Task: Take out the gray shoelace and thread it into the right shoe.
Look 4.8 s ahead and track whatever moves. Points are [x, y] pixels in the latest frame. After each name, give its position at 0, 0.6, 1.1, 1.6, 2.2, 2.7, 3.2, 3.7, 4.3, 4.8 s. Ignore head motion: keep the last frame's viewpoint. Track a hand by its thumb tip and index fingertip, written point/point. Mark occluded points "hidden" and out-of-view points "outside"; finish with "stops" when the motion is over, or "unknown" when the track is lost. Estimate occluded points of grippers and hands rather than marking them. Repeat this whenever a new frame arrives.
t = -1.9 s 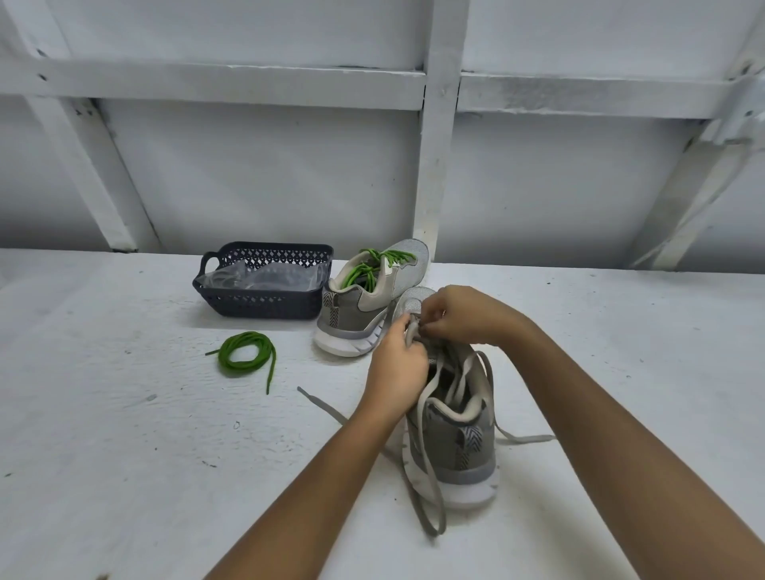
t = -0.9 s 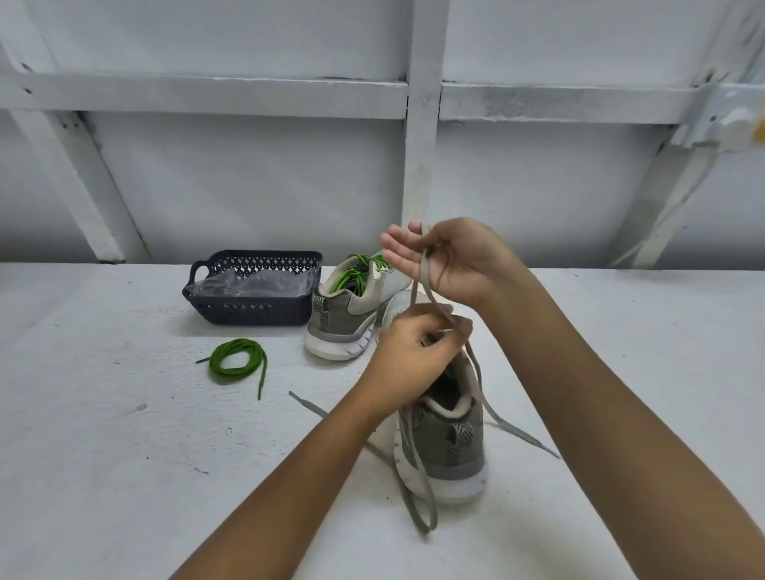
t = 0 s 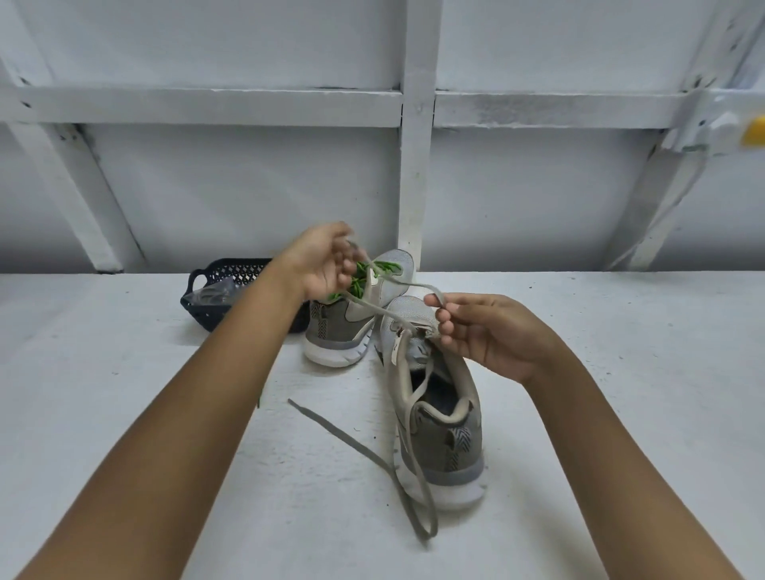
gray shoelace: [416, 335] [426, 343] [426, 343] [429, 336] [435, 334] [414, 331] [431, 336] [417, 335] [414, 341] [408, 396]
left hand: [353, 234]/[360, 248] [442, 336]/[434, 344] [422, 346]/[418, 331] [418, 345]/[433, 335] [422, 329]/[417, 329] [288, 269]/[294, 273] [423, 317]/[415, 319] [422, 320]/[420, 325] [400, 391]/[401, 407] [429, 341]/[415, 332]
right hand: [442, 309]/[423, 303] [444, 327]/[444, 322] [443, 326]/[443, 326] [441, 330]/[443, 332] [441, 330]/[434, 337] [465, 325]/[460, 334] [466, 319]/[455, 324] [463, 332]/[453, 335] [440, 329]/[437, 329] [445, 329]/[452, 329]

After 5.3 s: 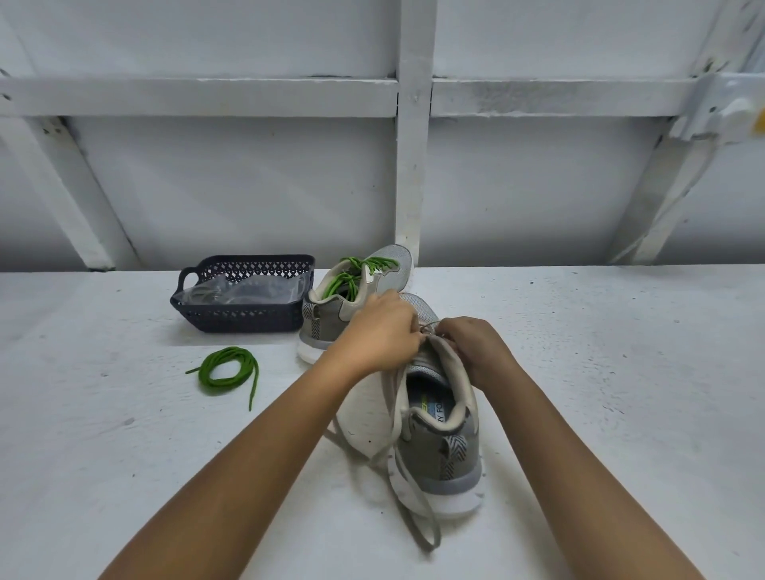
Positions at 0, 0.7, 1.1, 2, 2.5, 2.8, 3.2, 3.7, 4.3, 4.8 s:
gray shoelace: [402, 385] [422, 334] [418, 346] [376, 304] [405, 329] [403, 328] [403, 324] stops
left hand: [422, 327]/[414, 335] [434, 362]/[428, 373] [421, 380]/[424, 377] [368, 189]/[408, 180] [387, 290]/[403, 303] [388, 316]/[397, 316] [376, 327]/[381, 324] [380, 323]/[382, 318] [394, 322]/[396, 322] [395, 332]/[396, 355]
right hand: [436, 331]/[440, 330] [438, 335]/[437, 339] [442, 340]/[431, 340] [353, 332]/[338, 334] [424, 240]/[411, 253] [427, 248]/[414, 258] [408, 271]/[419, 311] [404, 331]/[410, 341] [410, 337]/[406, 336] [410, 341]/[404, 342]

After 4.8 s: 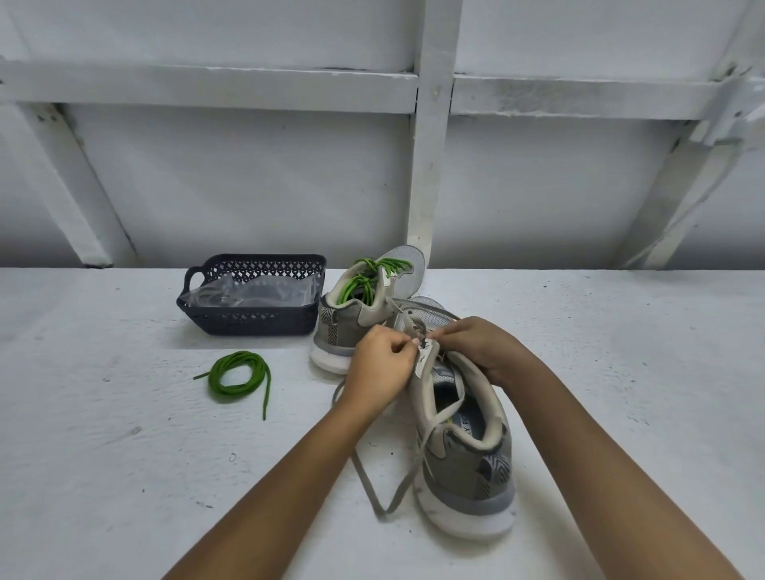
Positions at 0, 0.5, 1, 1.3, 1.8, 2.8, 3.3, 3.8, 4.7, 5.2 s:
gray shoelace: [421, 328] [433, 333] [443, 344] [420, 341] [450, 355] [433, 351] [440, 326] [439, 335] [442, 308] [438, 326]
left hand: [415, 339]/[417, 362] [425, 361]/[411, 321] [419, 360]/[406, 319] [417, 361]/[405, 319] [419, 358]/[407, 321] [416, 358]/[407, 320] [471, 334]/[450, 330] [384, 244]/[407, 261] [478, 334]/[437, 358] [442, 358]/[454, 349]
right hand: [429, 348]/[424, 350] [454, 324]/[450, 329] [525, 353]/[532, 374] [425, 338]/[431, 342] [507, 366]/[516, 390] [437, 365]/[438, 369] [452, 250]/[445, 245] [445, 249]/[432, 270] [480, 321]/[472, 324] [464, 329]/[465, 324]

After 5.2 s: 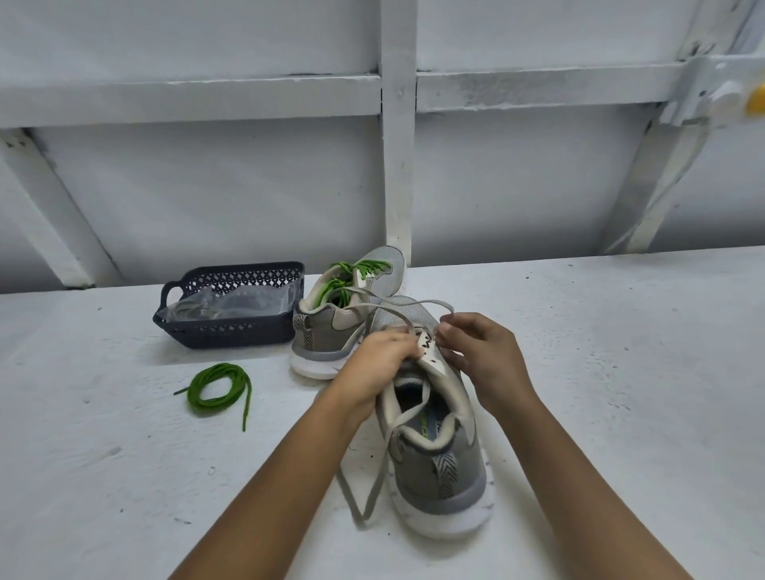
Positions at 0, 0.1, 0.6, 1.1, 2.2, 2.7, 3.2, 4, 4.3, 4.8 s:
gray shoelace: [412, 325] [413, 327] [413, 328] [427, 333] [408, 338] [427, 341] [405, 357] [418, 366] stops
left hand: [418, 357]/[428, 347] [417, 356]/[428, 346] [418, 356]/[428, 352] [419, 344]/[431, 348] [373, 319]/[376, 320] [427, 330]/[424, 341] [424, 424]/[429, 429] [423, 426]/[419, 399] [398, 408]/[402, 413] [422, 407]/[420, 409]
right hand: [439, 327]/[439, 322] [440, 327]/[440, 322] [432, 331]/[434, 328] [436, 338]/[428, 343] [464, 326]/[453, 324] [451, 336]/[441, 335] [438, 344]/[433, 344] [444, 347]/[433, 346] [440, 345]/[430, 344] [438, 344]/[427, 343]

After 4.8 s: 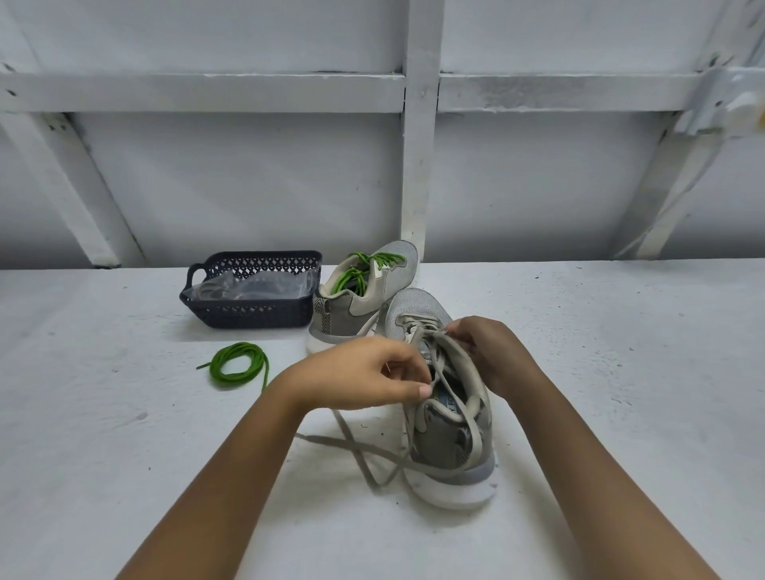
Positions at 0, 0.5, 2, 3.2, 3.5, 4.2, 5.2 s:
gray shoelace: [428, 347] [418, 336] [425, 322] [414, 323] stops
left hand: [434, 386]/[431, 388] [386, 338]/[388, 350] [407, 322]/[422, 320] [403, 316]/[407, 315] [407, 315]/[408, 318] [413, 315]/[413, 317] [439, 337]/[429, 334]
right hand: [449, 334]/[438, 332] [437, 310]/[448, 338] [434, 239]/[426, 258] [420, 335]/[416, 335] [422, 336]/[413, 335] [421, 333]/[415, 337] [422, 338]/[417, 344]

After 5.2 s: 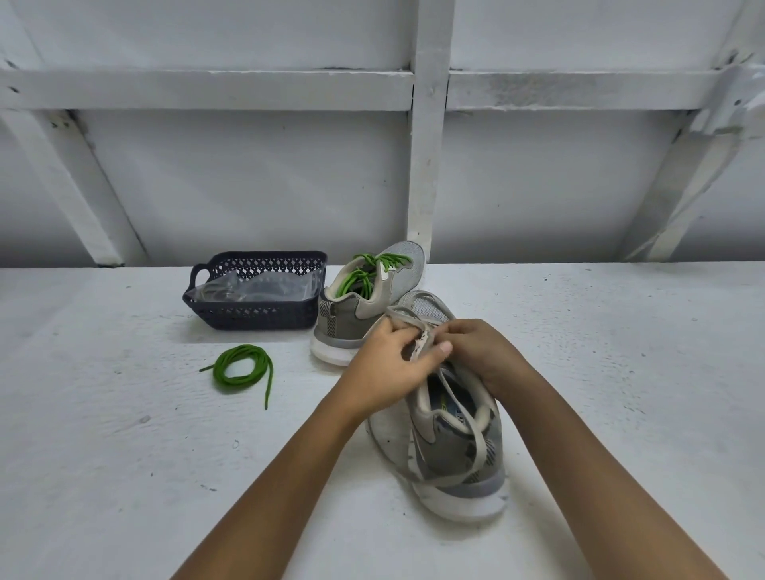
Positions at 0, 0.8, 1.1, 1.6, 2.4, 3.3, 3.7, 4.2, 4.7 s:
gray shoelace: [424, 332] [438, 345] [430, 340] [438, 352] [445, 346] [426, 327] [430, 325] [448, 325] [443, 328]
left hand: [448, 343]/[437, 339] [410, 346]/[418, 324] [412, 349]/[425, 335] [413, 349]/[422, 329] [437, 332]/[415, 316] [388, 207]/[409, 223] [400, 208]/[418, 223] [470, 330]/[448, 354] [438, 344]/[450, 346]
right hand: [430, 343]/[424, 349] [525, 372]/[540, 391] [455, 320]/[445, 312] [469, 344]/[466, 365] [488, 272]/[490, 284] [437, 285]/[420, 292] [435, 300]/[438, 304] [468, 319]/[471, 318] [463, 331]/[466, 328]

